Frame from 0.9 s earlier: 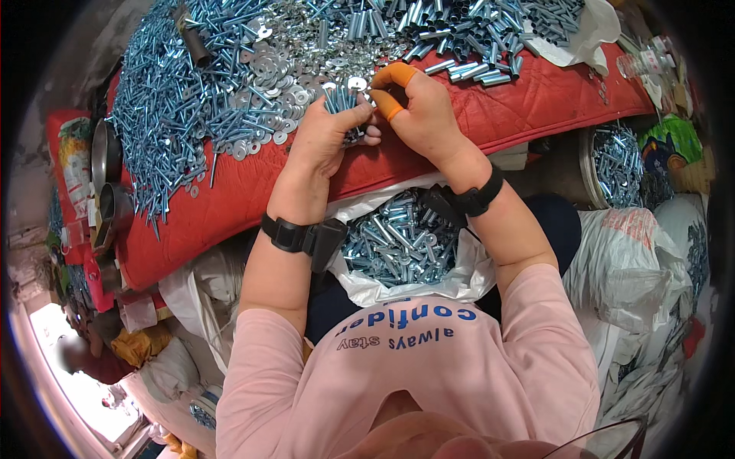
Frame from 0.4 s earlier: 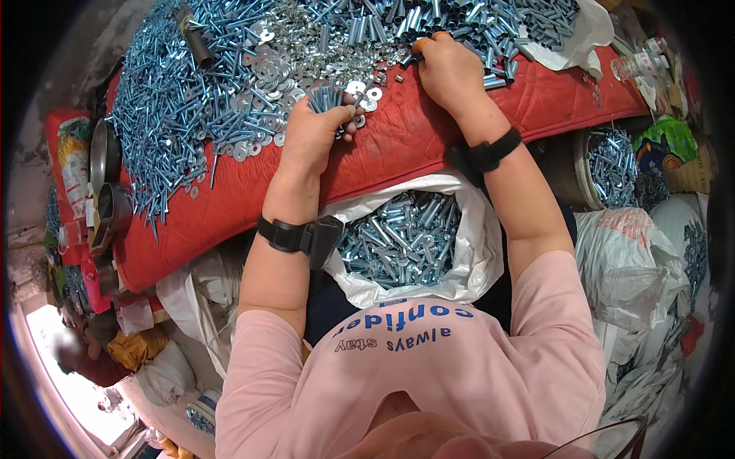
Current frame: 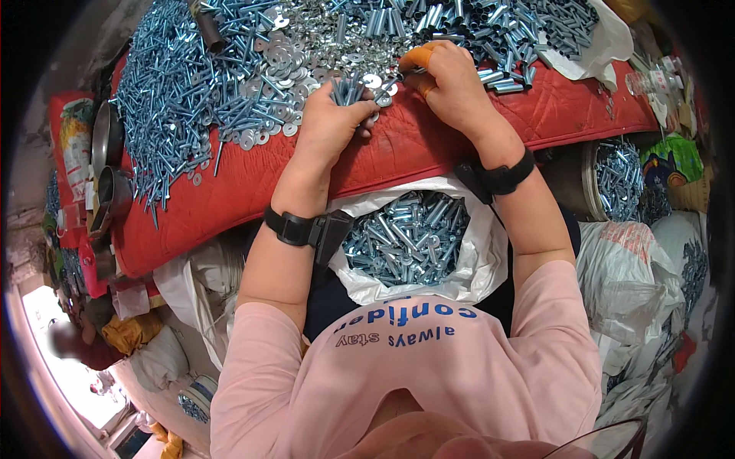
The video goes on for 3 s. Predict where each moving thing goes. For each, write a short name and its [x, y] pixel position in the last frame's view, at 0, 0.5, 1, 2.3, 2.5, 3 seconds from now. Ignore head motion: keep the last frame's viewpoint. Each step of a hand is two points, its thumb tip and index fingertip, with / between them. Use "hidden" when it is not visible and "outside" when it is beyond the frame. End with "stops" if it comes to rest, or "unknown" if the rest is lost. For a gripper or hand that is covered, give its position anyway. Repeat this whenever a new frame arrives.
bunch of blue steel bolts: [346, 92] [343, 91] [345, 93] [350, 101] [349, 101] [364, 113]
metal sleeve tube: [411, 71] [380, 96] [384, 101] [387, 115] [385, 117] hidden
small metal nut: hidden hidden [397, 78] [403, 106] [399, 108] hidden
left hand: [375, 103]/[370, 96] [371, 100]/[369, 95] [372, 103]/[370, 98] [373, 119]/[371, 109] [373, 119]/[369, 109] [372, 148]/[374, 134]
right hand: [416, 75]/[408, 66] [411, 75]/[411, 61] [402, 82]/[396, 67] [404, 99]/[406, 88] [405, 101]/[405, 88] [382, 118]/[374, 109]

